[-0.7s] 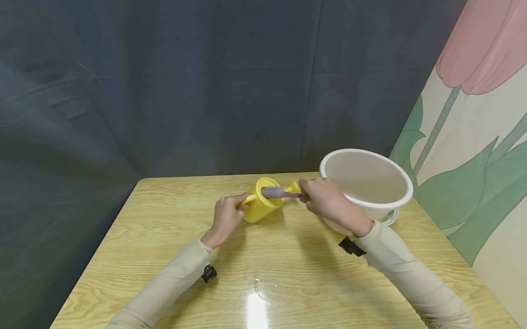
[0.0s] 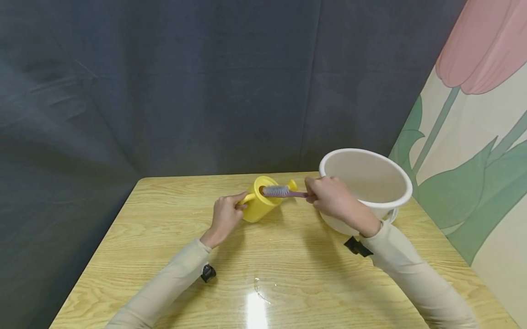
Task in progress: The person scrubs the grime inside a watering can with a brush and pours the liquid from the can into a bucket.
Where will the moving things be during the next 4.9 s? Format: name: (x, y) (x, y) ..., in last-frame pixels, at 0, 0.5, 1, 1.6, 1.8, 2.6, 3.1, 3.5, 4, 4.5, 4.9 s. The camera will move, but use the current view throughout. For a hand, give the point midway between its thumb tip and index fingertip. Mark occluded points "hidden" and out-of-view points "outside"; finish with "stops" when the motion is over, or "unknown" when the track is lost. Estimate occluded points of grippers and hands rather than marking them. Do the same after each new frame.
purple scrub brush: (291, 194) (290, 198) (286, 201) (288, 200) (291, 199) (302, 210) (301, 216) (302, 218) (302, 220) stops
right hand: (315, 199) (316, 209) (309, 216) (307, 217) (308, 217) (314, 227) (313, 230) (313, 232) stops

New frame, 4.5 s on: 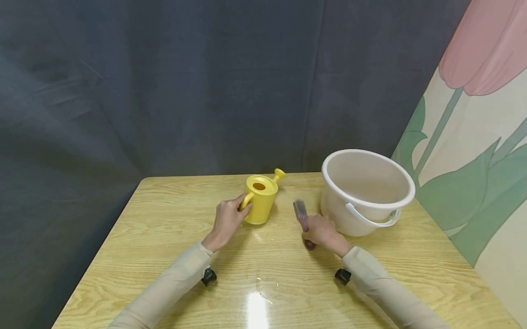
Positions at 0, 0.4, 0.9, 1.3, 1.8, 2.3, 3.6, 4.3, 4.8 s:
yellow watering can: (259, 201) (259, 201) (259, 201) (258, 200) (259, 200) (261, 198) (268, 189) (273, 187) (280, 182)
left hand: (257, 201) (256, 202) (256, 201) (257, 198) (256, 200) (256, 198) (263, 189) (267, 186) (275, 181)
right hand: (313, 238) (314, 236) (313, 231) (313, 230) (311, 227) (309, 226) (342, 195) (376, 184) (390, 184)

